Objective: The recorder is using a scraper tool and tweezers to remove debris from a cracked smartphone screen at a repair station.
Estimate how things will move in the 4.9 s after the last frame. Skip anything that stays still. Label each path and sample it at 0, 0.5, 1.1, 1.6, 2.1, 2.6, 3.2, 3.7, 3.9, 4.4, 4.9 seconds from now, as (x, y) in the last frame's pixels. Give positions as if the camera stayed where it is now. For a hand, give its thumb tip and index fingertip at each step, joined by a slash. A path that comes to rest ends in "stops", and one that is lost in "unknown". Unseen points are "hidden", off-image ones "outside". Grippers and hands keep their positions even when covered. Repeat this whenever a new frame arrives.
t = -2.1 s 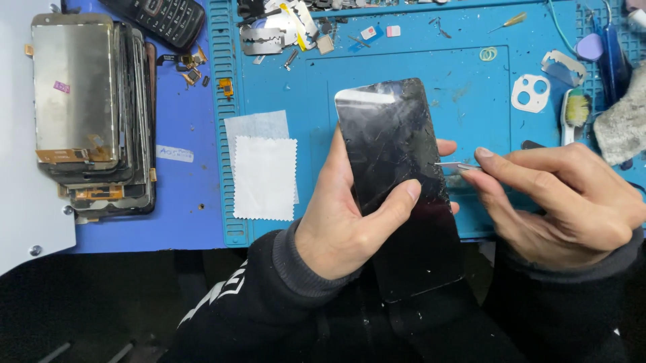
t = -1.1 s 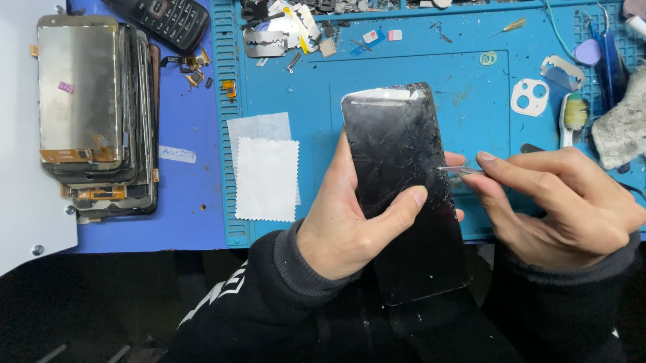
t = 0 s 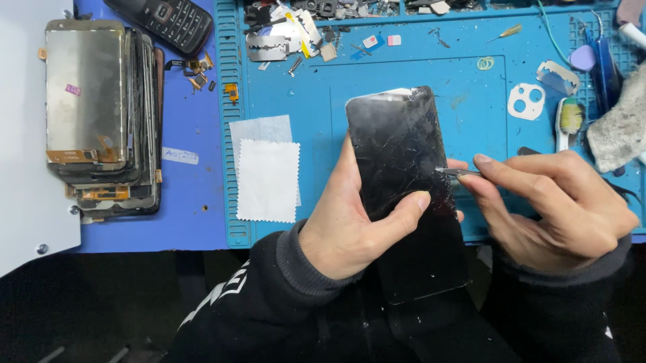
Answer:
cracked black smartphone screen: (408, 195) (406, 194) (408, 192) (410, 191) (410, 194) (411, 195) (413, 199) (414, 200) (412, 200) (412, 201) (411, 211)
metal scalpel scraper: (490, 175) (490, 176) (496, 176) (502, 178) (527, 178) (495, 191) (483, 214) (492, 209) (483, 209) (490, 204) (613, 300)
left hand: (422, 197)/(415, 120) (418, 196)/(415, 119) (423, 196)/(415, 116) (425, 198)/(411, 112) (426, 197)/(405, 114) (429, 202)/(411, 117) (430, 203)/(414, 126) (429, 207)/(406, 117) (429, 205)/(412, 126) (428, 206)/(417, 120) (424, 216)/(415, 123)
right hand: (472, 183)/(480, 159) (475, 183)/(484, 163) (473, 181)/(489, 164) (480, 176)/(498, 164) (481, 173)/(502, 153) (457, 178)/(469, 156) (469, 176)/(468, 158) (462, 173)/(464, 157) (457, 171)/(462, 157) (457, 171)/(475, 163) (582, 264)/(598, 255)

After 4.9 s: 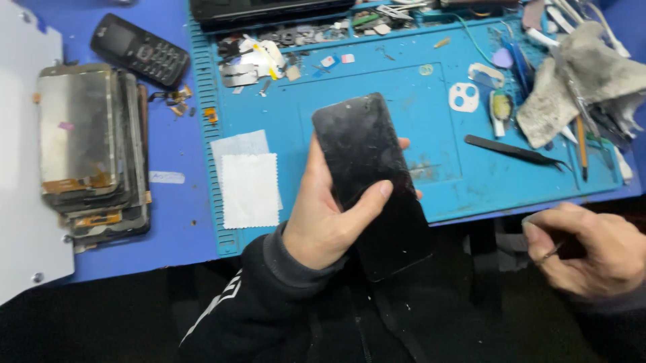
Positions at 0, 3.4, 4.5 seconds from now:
cracked black smartphone screen: (372, 186) (394, 191) (384, 192)
metal scalpel scraper: (557, 248) hidden (556, 163)
left hand: (384, 187)/(362, 114) (400, 181)/(370, 82) (390, 178)/(377, 105)
right hand: (528, 224)/(537, 213) (604, 127)/outside (551, 119)/(554, 80)

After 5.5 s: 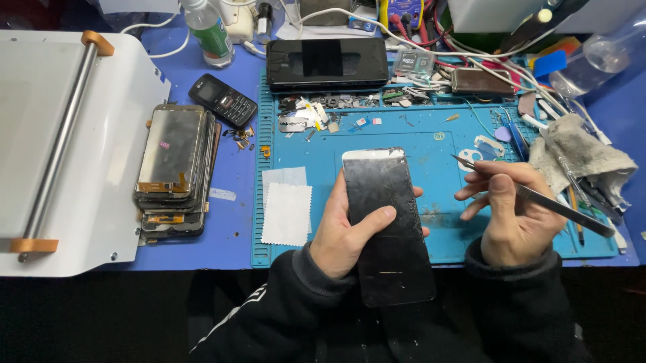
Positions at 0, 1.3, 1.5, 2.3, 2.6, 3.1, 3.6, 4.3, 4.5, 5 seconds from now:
cracked black smartphone screen: (388, 226) (374, 222) (371, 213) (372, 202) (374, 205) (371, 200) (371, 200) (377, 210) stops
metal scalpel scraper: (533, 196) (490, 195) (492, 186) (474, 186) (473, 187) (470, 185) (467, 186) (467, 181) stops
left hand: (391, 211)/(386, 162) (377, 208)/(371, 163) (373, 200)/(365, 157) (375, 191)/(365, 157) (376, 194)/(366, 158) (378, 197)/(364, 159) (381, 198)/(365, 159) (379, 197)/(370, 162) (379, 196)/(366, 160) (380, 197)/(367, 157)
right hand: (506, 173)/(485, 166) (449, 184)/(461, 177) (456, 177)/(466, 177) (443, 181)/(461, 181) (441, 178)/(460, 183) (436, 177)/(454, 182) (435, 177)/(451, 181) (437, 182)/(450, 188) (436, 185)/(449, 190) (435, 184)/(444, 187)

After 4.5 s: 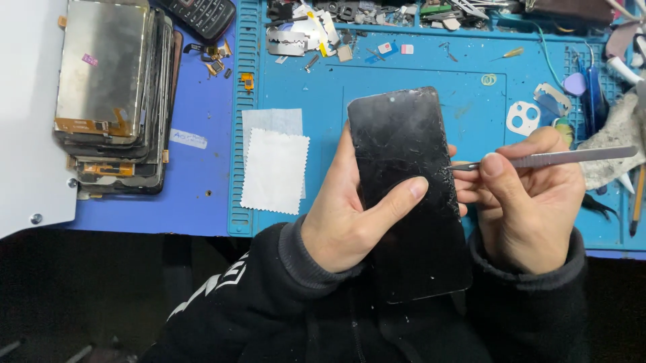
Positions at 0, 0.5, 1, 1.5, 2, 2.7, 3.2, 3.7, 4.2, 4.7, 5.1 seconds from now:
cracked black smartphone screen: (410, 195) (411, 194) (411, 192) (411, 197) (411, 197) (410, 195) (412, 199) (405, 189) (396, 177) (413, 199) (414, 193)
metal scalpel scraper: (543, 159) (548, 159) (551, 167) (553, 174) (550, 176) (557, 179) (538, 274) (593, 212) (555, 205) (575, 179) (562, 178)
left hand: (420, 184)/(410, 117) (421, 184)/(411, 113) (422, 183)/(410, 112) (420, 183)/(406, 121) (420, 184)/(410, 119) (420, 182)/(409, 123) (423, 188)/(413, 127) (417, 176)/(402, 112) (399, 162)/(378, 104) (424, 185)/(416, 113) (425, 182)/(413, 115)
right hand: (495, 156)/(509, 166) (495, 159)/(506, 162) (500, 153)/(518, 155) (494, 159)/(515, 161) (496, 161)/(514, 168) (511, 161)/(530, 166) (509, 225)/(480, 165) (580, 183)/(529, 156) (522, 149)/(501, 130) (564, 165)/(543, 160) (551, 170)/(526, 171)

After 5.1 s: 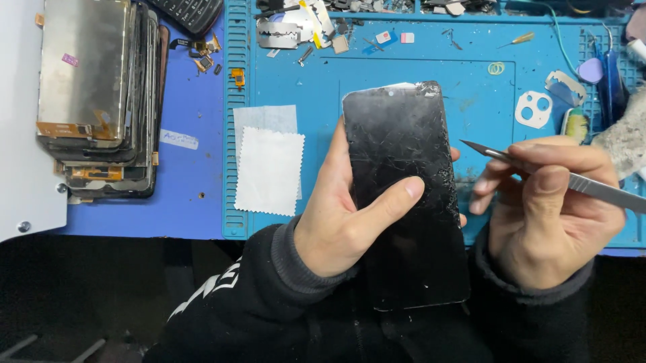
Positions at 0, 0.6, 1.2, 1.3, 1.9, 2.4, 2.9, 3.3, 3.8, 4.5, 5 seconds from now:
cracked black smartphone screen: (406, 197) (403, 198) (400, 196) (399, 195) (407, 201) (407, 204) (409, 206) (406, 200) (411, 201) (373, 169) (374, 168)
metal scalpel scraper: (565, 178) (554, 185) (550, 190) (550, 190) (554, 189) (549, 193) (548, 204) (548, 232) (556, 198) (509, 213) (589, 187)
left hand: (417, 184)/(404, 113) (414, 184)/(399, 116) (410, 186)/(396, 109) (410, 186)/(396, 106) (415, 190)/(401, 125) (415, 194)/(403, 128) (419, 200)/(408, 130) (422, 198)/(397, 119) (427, 209)/(408, 120) (373, 157)/(347, 93) (379, 164)/(377, 115)
right hand: (553, 171)/(527, 170) (542, 174)/(536, 185) (541, 174)/(539, 181) (537, 172)/(536, 180) (526, 173)/(537, 178) (526, 179)/(522, 188) (516, 193)/(524, 193) (504, 199)/(522, 196) (529, 178)/(535, 190) (460, 183)/(459, 154) (552, 179)/(543, 173)

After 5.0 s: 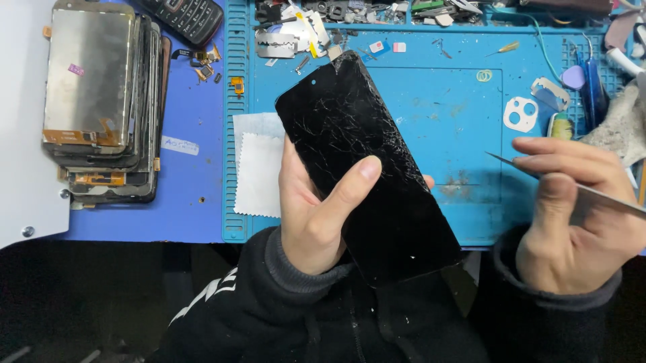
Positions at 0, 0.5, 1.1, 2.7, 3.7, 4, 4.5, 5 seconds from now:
cracked black smartphone screen: (368, 169) (366, 179) (367, 181) (394, 196) (397, 196) (398, 191) (391, 186) (393, 197)
metal scalpel scraper: (573, 185) (532, 171) (489, 158) hidden (554, 167) (538, 173) (533, 175) (530, 167)
left hand: (373, 165)/(370, 119) (372, 175)/(366, 105) (370, 176)/(360, 110) (403, 181)/(392, 122) (407, 187)/(389, 120) (409, 185)/(385, 113) (410, 187)/(380, 110) (411, 186)/(390, 122)
right hand: (539, 178)/(530, 173) (524, 152)/(510, 129) (471, 138)/(474, 135) unknown

